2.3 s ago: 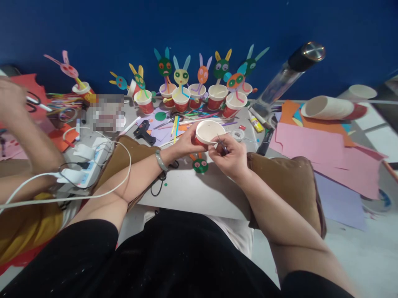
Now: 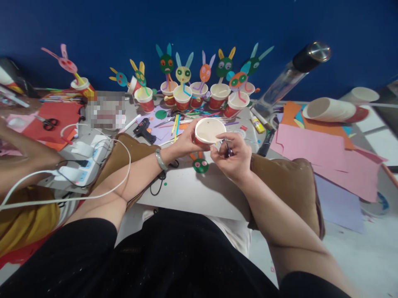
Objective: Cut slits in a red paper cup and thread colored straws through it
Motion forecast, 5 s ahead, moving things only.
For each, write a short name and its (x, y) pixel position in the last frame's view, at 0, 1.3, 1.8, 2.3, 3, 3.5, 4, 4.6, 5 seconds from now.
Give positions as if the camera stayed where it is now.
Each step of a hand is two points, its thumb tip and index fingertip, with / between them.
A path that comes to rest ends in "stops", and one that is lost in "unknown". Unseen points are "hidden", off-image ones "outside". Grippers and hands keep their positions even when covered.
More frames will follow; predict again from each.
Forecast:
left hand: (210, 151)/(209, 118) (211, 151)/(212, 120) (211, 152)/(212, 121) (210, 153)/(212, 121) (211, 152)/(212, 120) (211, 152)/(212, 118) (211, 151)/(212, 120) (210, 150)/(210, 115) (211, 146)/(207, 141)
right hand: (212, 148)/(216, 140) (212, 147)/(213, 137) (210, 148)/(210, 145) (211, 148)/(212, 148) (210, 147)/(213, 143) (209, 147)/(211, 142) (210, 147)/(210, 147) (213, 146)/(213, 146) (212, 146)/(214, 146)

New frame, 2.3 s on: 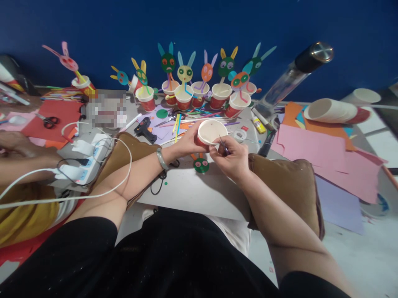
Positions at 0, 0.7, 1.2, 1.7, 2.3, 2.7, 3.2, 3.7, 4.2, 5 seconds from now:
red paper cup: (210, 135) (210, 134) (210, 135) (211, 135) (212, 133) (211, 134) (208, 134) (203, 129) stops
small black thread snips: (225, 149) (225, 149) (225, 149) (223, 148) (223, 147) (222, 144) (228, 140) (211, 139) (216, 138) (216, 138)
left hand: (211, 153)/(213, 120) (212, 152)/(214, 119) (212, 151)/(213, 118) (212, 151)/(213, 119) (211, 149)/(211, 115) (212, 146)/(208, 140) (212, 140)/(206, 137) (206, 130)/(200, 128) (204, 131)/(201, 131) (205, 132)/(201, 134)
right hand: (212, 148)/(213, 148) (211, 147)/(214, 142) (211, 147)/(213, 142) (211, 147)/(211, 147) (214, 146)/(215, 146) (213, 146)/(215, 146) (209, 141)/(218, 137) (206, 142)/(211, 146) (211, 137)/(215, 146) (211, 138)/(214, 145)

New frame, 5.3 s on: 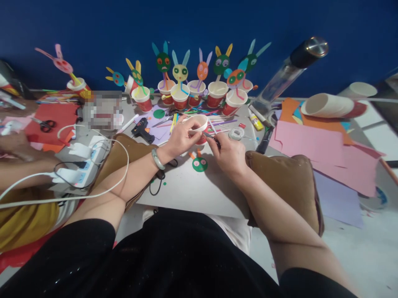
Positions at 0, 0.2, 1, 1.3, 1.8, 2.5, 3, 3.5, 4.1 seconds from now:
left hand: (201, 131)/(199, 132) (203, 130)/(199, 133) (203, 133)/(197, 137) (206, 134)/(197, 112) (208, 142)/(201, 116) (208, 136)/(200, 117) (208, 136)/(199, 118) (207, 139)/(200, 116) (206, 138)/(198, 112)

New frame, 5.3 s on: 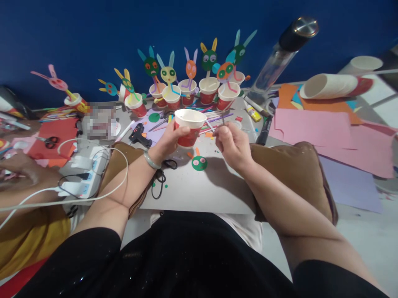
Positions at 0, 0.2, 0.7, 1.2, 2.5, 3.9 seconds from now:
red paper cup: (189, 127) (194, 127) (201, 139) (197, 136) (184, 160) (187, 151)
small black thread snips: (223, 123) (224, 122) (220, 127) (217, 131) (204, 161) (211, 151)
left hand: (190, 127)/(195, 120) (206, 142)/(192, 113) (204, 157)/(206, 136) (200, 153)/(203, 132) (180, 165)/(193, 151) (181, 161)/(195, 146)
right hand: (220, 126)/(217, 138) (218, 121)/(216, 133) (214, 133)/(216, 137) (212, 135)/(218, 134) (202, 163)/(211, 165) (211, 154)/(214, 155)

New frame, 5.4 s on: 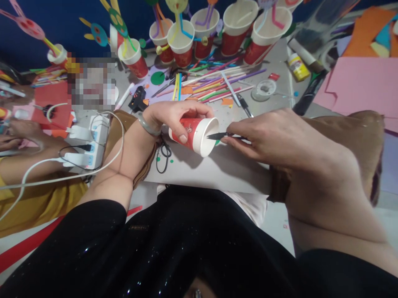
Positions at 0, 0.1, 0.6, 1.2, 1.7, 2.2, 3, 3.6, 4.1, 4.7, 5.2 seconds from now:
red paper cup: (195, 134) (196, 135) (196, 134) (215, 114) (215, 110) (218, 111) (232, 90) (228, 89) (237, 85) stops
small black thread snips: (225, 137) (224, 136) (224, 135) (271, 86) (247, 97) (258, 83) (266, 77) (256, 90) (237, 109) (234, 113) (236, 109)
left hand: (186, 148)/(208, 130) (187, 146)/(208, 130) (180, 147)/(209, 129) (201, 94)/(234, 113) (208, 71)/(214, 68) (225, 104)/(215, 103) (221, 87)/(211, 95) (216, 98)/(219, 94) (226, 97)/(216, 105) (233, 104)/(225, 106) (234, 108)/(225, 108)
right hand: (224, 137)/(227, 143) (224, 138)/(227, 144) (225, 137)/(228, 140) (269, 121)/(220, 95) (225, 106)/(232, 109) (233, 84)/(239, 92) (227, 100)/(255, 83) (233, 95)/(243, 78) (230, 104)/(227, 94) (227, 109)/(228, 100) (226, 107)/(230, 100)

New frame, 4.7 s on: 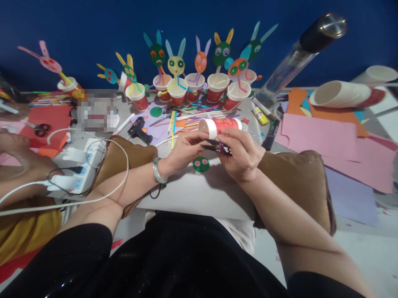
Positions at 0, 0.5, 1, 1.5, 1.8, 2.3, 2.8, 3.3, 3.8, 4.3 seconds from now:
red paper cup: (221, 128) (221, 130) (218, 131) (218, 130) (220, 127) (218, 127) (215, 122) (212, 118) stops
small black thread snips: (218, 147) (220, 145) (221, 142) (214, 146) (215, 145) (219, 143) (229, 135) (215, 133) stops
left hand: (218, 143)/(212, 143) (218, 145)/(212, 144) (217, 143)/(210, 142) (213, 135)/(204, 142) (211, 138)/(205, 140) (212, 136)/(205, 139) (202, 126)/(201, 128) stops
right hand: (213, 144)/(213, 137) (213, 144)/(215, 138) (215, 142)/(215, 137) (211, 143)/(210, 139) (212, 142)/(213, 139) (213, 142)/(215, 138) (214, 135)/(225, 133) (209, 136)/(215, 133) stops

